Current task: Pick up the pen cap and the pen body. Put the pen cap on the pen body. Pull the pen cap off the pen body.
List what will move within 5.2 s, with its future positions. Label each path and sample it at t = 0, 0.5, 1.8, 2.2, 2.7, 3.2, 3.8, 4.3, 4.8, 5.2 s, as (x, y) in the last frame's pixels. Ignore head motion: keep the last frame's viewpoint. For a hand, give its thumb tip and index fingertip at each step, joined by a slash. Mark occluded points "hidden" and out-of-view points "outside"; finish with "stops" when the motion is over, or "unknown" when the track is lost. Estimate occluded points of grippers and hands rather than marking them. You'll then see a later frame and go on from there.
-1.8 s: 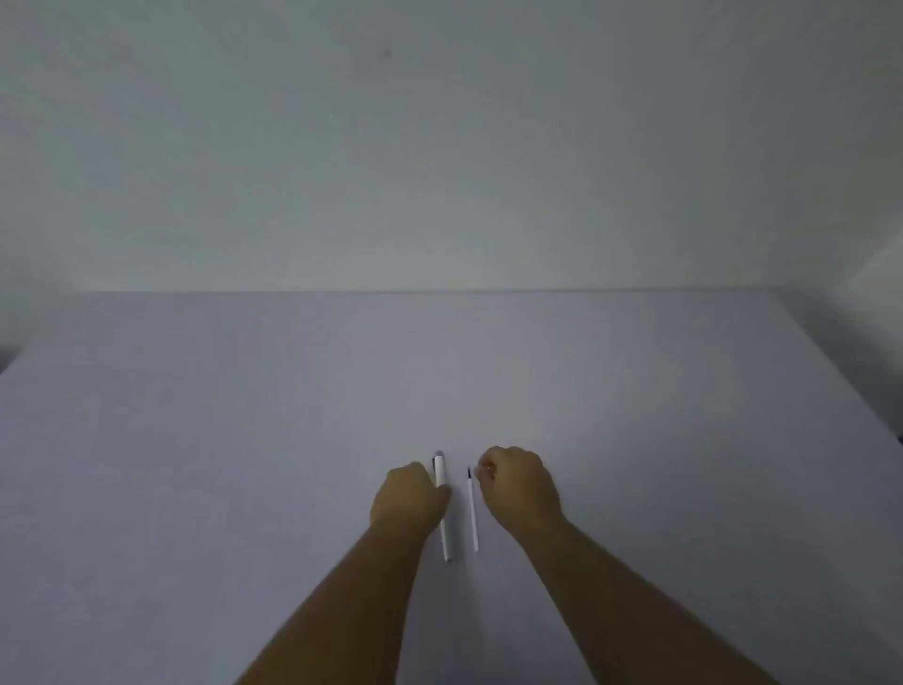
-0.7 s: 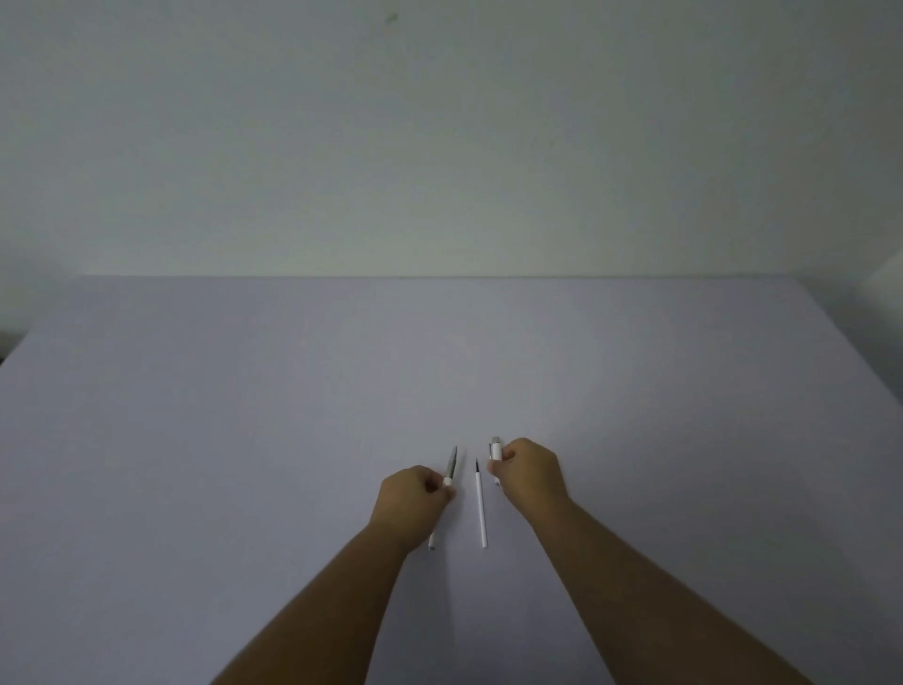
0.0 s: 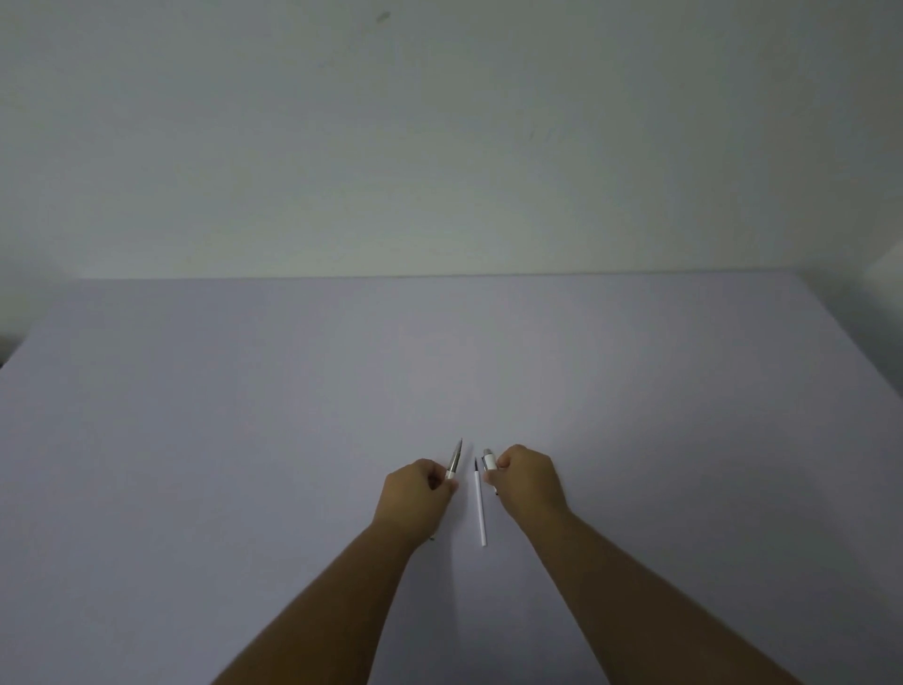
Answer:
white pen barrel: (443, 497) (455, 470) (453, 463) (453, 465) (453, 465) (453, 464) (446, 479) (454, 492) (462, 483) (454, 487)
silver pen tip section: (456, 455) (470, 446) (475, 446) (473, 452) (476, 448) (482, 439) (510, 450) (507, 475) (516, 473) (516, 473)
clear pen refill with dark tip: hidden hidden hidden hidden hidden hidden (468, 459) (475, 468) (521, 435) (532, 491)
left hand: (453, 470)/(448, 477) (455, 459)/(461, 467) (458, 453)/(455, 463) (459, 454)/(458, 465) (459, 455)/(456, 468) (459, 454)/(455, 468) (450, 470)/(455, 472) (459, 483)/(464, 483) (466, 476)/(468, 472) (453, 488)/(455, 478)
right hand: (490, 460)/(502, 472) (463, 436)/(463, 448) (466, 439)/(463, 437) (464, 432)/(468, 441) (471, 438)/(466, 436) (475, 432)/(464, 429) (511, 448)/(508, 434) (516, 470)/(512, 474) (515, 419)/(509, 430) (525, 461)/(533, 475)

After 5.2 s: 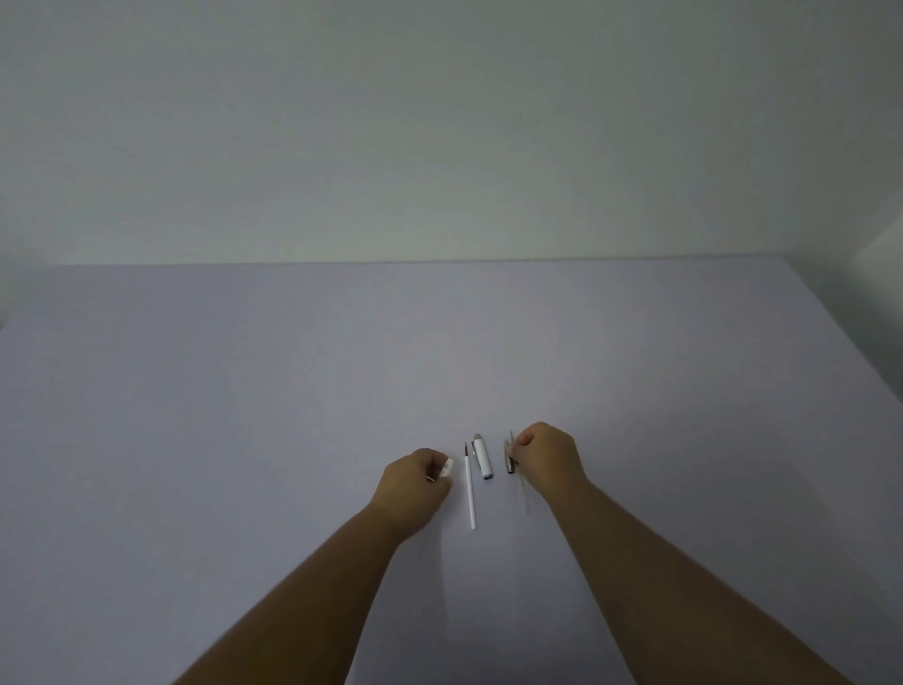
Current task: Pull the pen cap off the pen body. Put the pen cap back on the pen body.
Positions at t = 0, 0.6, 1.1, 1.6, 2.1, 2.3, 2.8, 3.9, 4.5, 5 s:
silver pen tip section: (508, 459) (508, 459) (508, 459) (508, 459) (508, 459) (494, 458) (485, 410) (460, 450) (459, 451) (469, 453)
white pen refill: (468, 487) (469, 486) (478, 430) (477, 441) (456, 443) (454, 448) (456, 451) hidden hidden hidden
clear pen refill with dark tip: (519, 473) (522, 497) stops
right hand: (515, 446)/(523, 459) (460, 475)/(473, 474) (480, 432)/(475, 443) (470, 428)/(471, 445) (510, 425)/(510, 442) (503, 438)/(510, 455) (490, 406)/(482, 419) (451, 426)/(458, 442) (446, 416)/(458, 439) (447, 416)/(476, 441)

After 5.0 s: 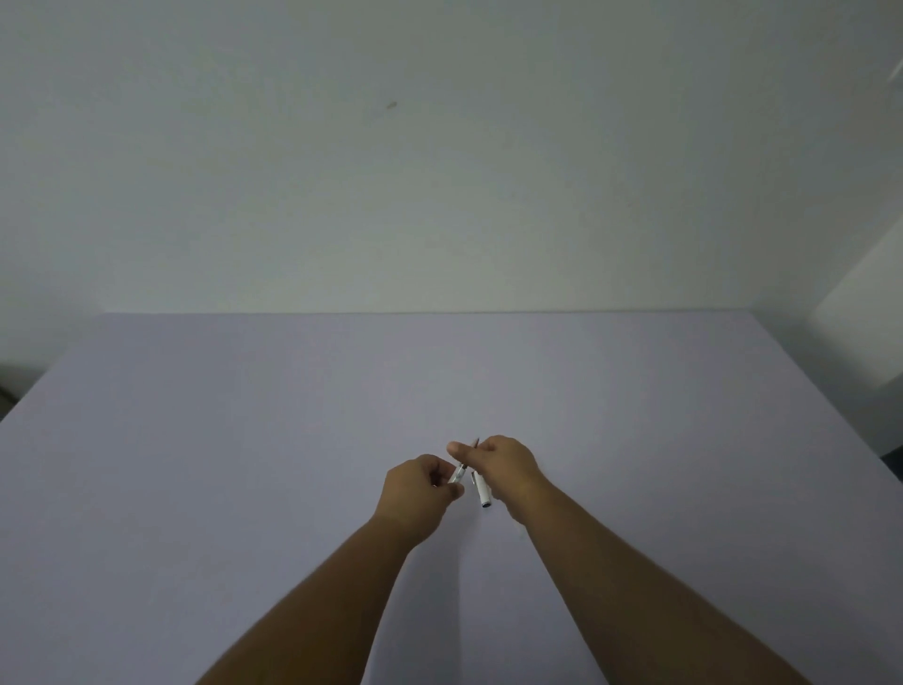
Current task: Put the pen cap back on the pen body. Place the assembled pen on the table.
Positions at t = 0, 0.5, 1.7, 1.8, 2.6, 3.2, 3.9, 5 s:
white pen barrel: (454, 480) (454, 476) (461, 470) (460, 472) (439, 506) (450, 504) (442, 526) (452, 526)
white pen cap with clip: (483, 489) (483, 489) (483, 489) (483, 489) (476, 476) (471, 436) (449, 470) (448, 472)
silver pen tip section: (470, 455) (470, 452) (474, 448) (473, 449) (448, 458) (463, 464) hidden hidden
clear pen refill with dark tip: (517, 517) (517, 517) (517, 517) (517, 517) (517, 517) (517, 517) (517, 517) (486, 503)
left hand: (456, 484)/(453, 479) (456, 480)/(453, 475) (465, 473)/(460, 471) (464, 475)/(461, 474) (452, 489)/(446, 487) (463, 488)/(459, 484) (452, 505)/(448, 503) (459, 501)/(449, 512)
right hand: (450, 441)/(475, 464) (456, 441)/(464, 456) (461, 439)/(463, 446) (457, 439)/(463, 448) (480, 468)/(487, 470) (466, 438)/(464, 441) (519, 467)/(509, 468) (485, 503)/(487, 501)

